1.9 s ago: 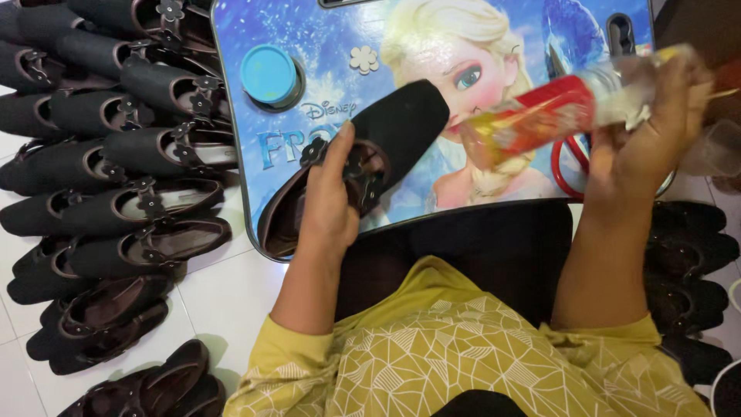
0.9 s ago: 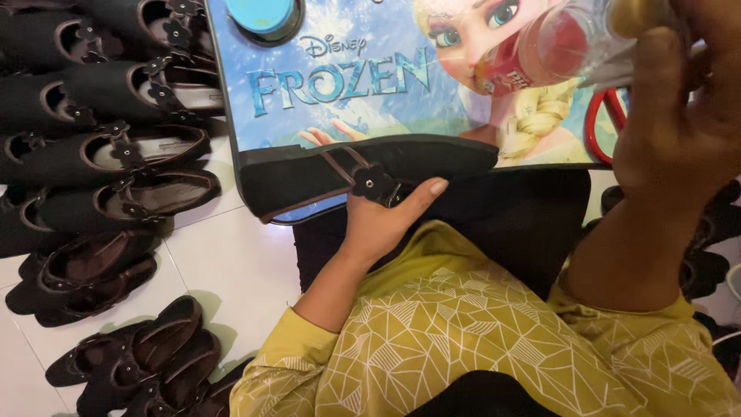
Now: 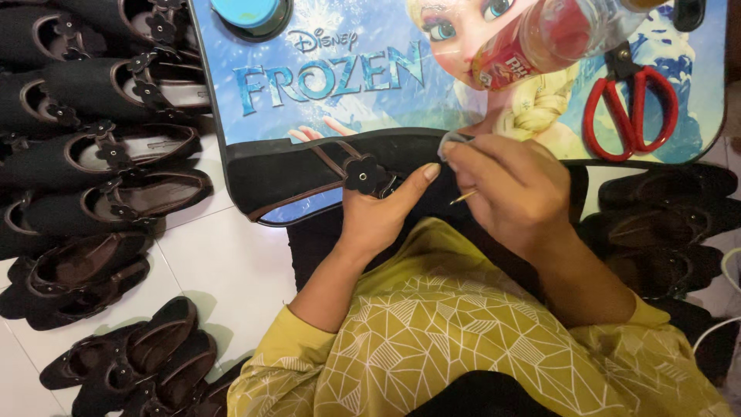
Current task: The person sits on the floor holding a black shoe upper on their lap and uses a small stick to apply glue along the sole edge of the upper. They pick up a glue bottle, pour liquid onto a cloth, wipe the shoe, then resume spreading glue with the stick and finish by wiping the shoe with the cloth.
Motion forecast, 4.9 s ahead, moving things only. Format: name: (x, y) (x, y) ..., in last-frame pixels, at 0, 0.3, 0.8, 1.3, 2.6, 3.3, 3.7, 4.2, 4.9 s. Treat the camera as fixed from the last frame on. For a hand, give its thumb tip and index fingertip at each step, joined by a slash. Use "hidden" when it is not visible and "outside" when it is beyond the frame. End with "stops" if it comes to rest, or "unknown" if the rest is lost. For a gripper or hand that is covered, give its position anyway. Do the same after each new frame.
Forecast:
black shoe with flower strap: (347, 171) (342, 172) (312, 185) (306, 190) (325, 184) (328, 174) (320, 171) (309, 175) (306, 178)
small stained white cloth: (452, 144) (480, 150) (400, 157) (517, 135) (511, 112) stops
thin glue stick: (465, 196) (437, 200) (383, 209) hidden (380, 180) (388, 160) (366, 163) (366, 157) (360, 178)
left hand: (432, 171)/(409, 139) (423, 174)/(405, 155) (396, 198)/(383, 187) (373, 212)/(359, 198) (361, 193)/(265, 154) (366, 185)/(268, 145) (363, 180)/(265, 139) (357, 185)/(260, 138) (354, 189)/(258, 141)
right hand: (468, 170)/(455, 148) (478, 142)/(480, 127) (372, 192)/(350, 170) (472, 150)/(469, 140) (402, 191)/(387, 174) (416, 175)/(404, 160) (401, 181)/(377, 159) (396, 171)/(379, 151) (377, 186)/(369, 178)

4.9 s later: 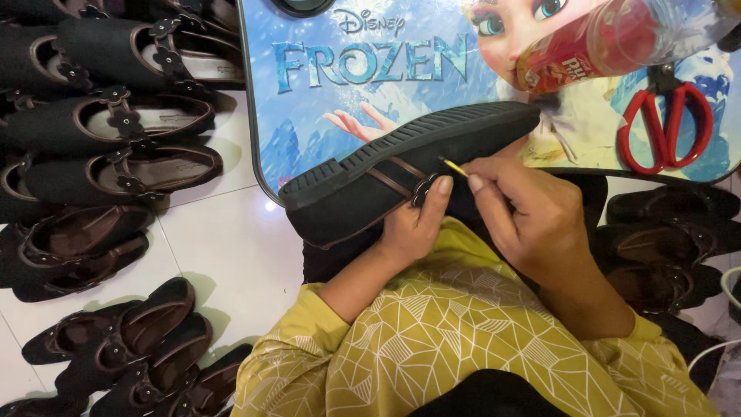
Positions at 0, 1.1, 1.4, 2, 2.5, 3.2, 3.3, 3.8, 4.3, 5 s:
black shoe with flower strap: (405, 166) (410, 160) (411, 159) (411, 155) (405, 158) (404, 156) (403, 156) (404, 158) (409, 150) (408, 149)
thin glue stick: (460, 170) (479, 152) (471, 159) (474, 147) (457, 153) (457, 149) (457, 155) (457, 158) (472, 148) (464, 152)
left hand: (451, 180)/(363, 127) (455, 175)/(365, 123) (456, 172)/(364, 122) (456, 172)/(366, 119) (452, 173)/(373, 118) (450, 170)/(367, 118) (451, 171)/(377, 115) (450, 173)/(363, 119) (454, 166)/(365, 113) (450, 159)/(364, 112)
right hand: (476, 178)/(472, 170) (490, 167)/(496, 152) (485, 168)/(486, 157) (492, 156)/(493, 146) (472, 166)/(475, 152) (472, 167)/(476, 151) (469, 171)/(471, 155) (476, 163)/(473, 157) (484, 162)/(490, 152) (479, 160)/(477, 152)

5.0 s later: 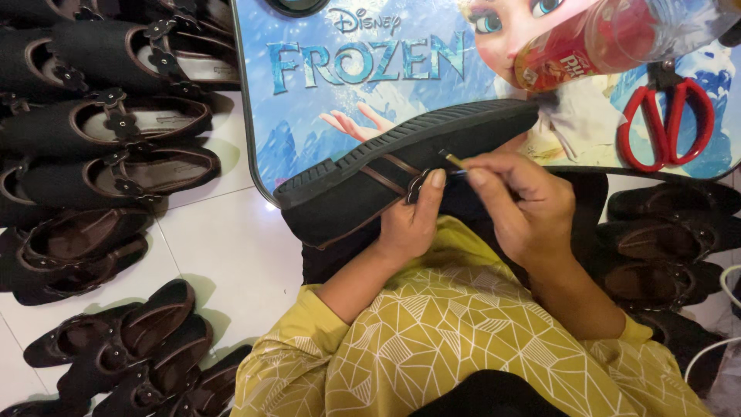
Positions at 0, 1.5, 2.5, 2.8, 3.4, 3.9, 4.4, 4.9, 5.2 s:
black shoe with flower strap: (401, 163) (389, 167) (395, 163) (394, 164) (391, 164) (394, 166) (389, 158) (384, 160) (381, 162)
thin glue stick: (460, 163) (445, 163) (468, 152) (461, 155) (455, 155) (469, 155) (471, 150) (436, 158) (434, 156)
left hand: (444, 172)/(356, 126) (438, 178)/(366, 125) (441, 174)/(356, 124) (438, 174)/(350, 126) (438, 174)/(359, 125) (438, 178)/(345, 130) (401, 164)/(363, 122) (400, 166)/(340, 122) (400, 168)/(339, 123)
right hand: (475, 172)/(473, 164) (457, 180)/(464, 163) (479, 163)/(484, 153) (476, 159)/(473, 156) (466, 170)/(471, 161) (484, 160)/(485, 154) (480, 166)/(485, 153) (451, 167)/(451, 156) (447, 175)/(454, 160)

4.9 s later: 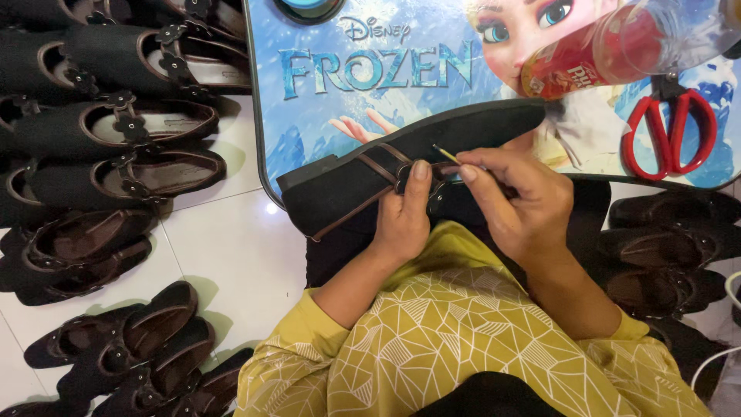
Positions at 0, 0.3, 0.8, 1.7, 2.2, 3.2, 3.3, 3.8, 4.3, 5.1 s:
black shoe with flower strap: (403, 160) (400, 162) (400, 168) (388, 175) (363, 182) (442, 167) (454, 166) (473, 158) (483, 147) (500, 138)
thin glue stick: (454, 159) (451, 157) (454, 159) (415, 182) (388, 188) (570, 156) (574, 150) (595, 139) (608, 134) (617, 123)
left hand: (419, 166)/(361, 122) (419, 167)/(359, 123) (428, 175)/(350, 135) (423, 185)/(356, 134) (411, 194)/(338, 144) (530, 167)/(523, 159) (540, 160)/(532, 148) (559, 151)/(542, 141) (561, 140)/(542, 127) (576, 131)/(556, 119)
right hand: (468, 168)/(469, 157) (463, 175)/(471, 161) (465, 175)/(469, 166) (434, 196)/(433, 185) (405, 191)/(400, 183) (570, 172)/(586, 157) (576, 168)/(589, 153) (610, 152)/(611, 140) (622, 144)/(619, 133) (623, 143)/(635, 128)

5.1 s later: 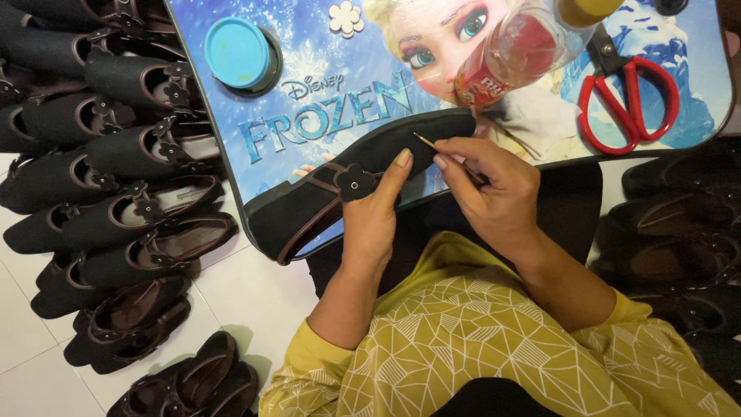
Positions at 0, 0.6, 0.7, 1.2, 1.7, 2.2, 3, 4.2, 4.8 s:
black shoe with flower strap: (351, 176) (352, 174) (353, 173) (353, 171) (353, 170) (351, 171) (351, 170) (326, 224) (315, 236)
thin glue stick: (432, 145) (429, 143) (433, 142) (432, 141) (434, 139) (445, 138) (440, 134) (399, 171) (370, 214)
left hand: (405, 158)/(400, 147) (398, 154)/(397, 143) (397, 155)/(397, 141) (398, 152)/(400, 141) (397, 152)/(398, 140) (397, 152)/(398, 140) (390, 150)/(396, 140) (382, 204)/(303, 175) (370, 214)/(287, 187)
right hand: (442, 159)/(447, 145) (439, 156)/(443, 141) (441, 155)/(443, 141) (444, 154)/(443, 140) (444, 153)/(445, 135) (455, 145)/(460, 123) (451, 147)/(451, 131) (413, 188)/(412, 170) (392, 226)/(387, 209)

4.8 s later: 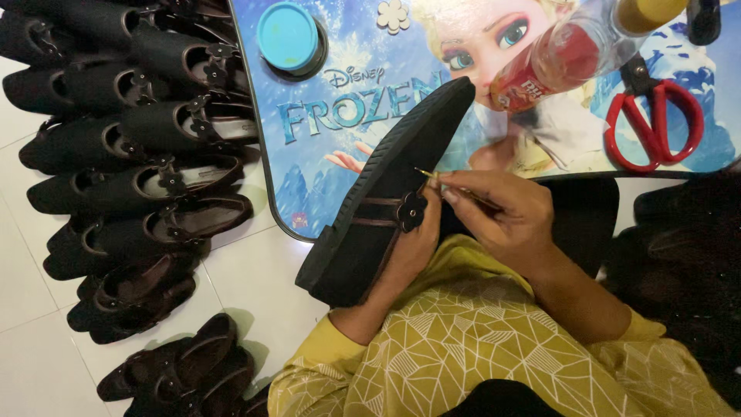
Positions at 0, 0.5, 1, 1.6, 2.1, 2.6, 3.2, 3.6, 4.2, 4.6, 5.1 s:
black shoe with flower strap: (382, 195) (378, 198) (379, 201) (397, 195) (389, 199) (389, 196) (387, 193) (386, 188) (385, 186) (385, 185) (394, 182)
thin glue stick: (437, 178) (437, 181) (444, 185) (487, 156) (461, 152) (461, 148) (458, 145) (455, 140) (454, 139) (479, 124) (476, 126)
left hand: (435, 179)/(364, 144) (427, 185)/(371, 143) (436, 189)/(383, 144) (362, 186)/(394, 180) (376, 192)/(394, 184) (380, 192)/(398, 181) (381, 187)/(399, 176) (379, 181)/(396, 169) (378, 178)/(388, 155) (372, 173)/(389, 160) (370, 169)/(390, 157)
right hand: (456, 191)/(454, 174) (457, 190)/(451, 175) (467, 188)/(456, 183) (496, 172)/(504, 156) (470, 171)/(477, 155) (473, 162)/(474, 150) (466, 160)/(471, 148) (468, 152)/(467, 143) (466, 151)/(466, 142) (492, 139)/(495, 128) (490, 137)/(484, 130)

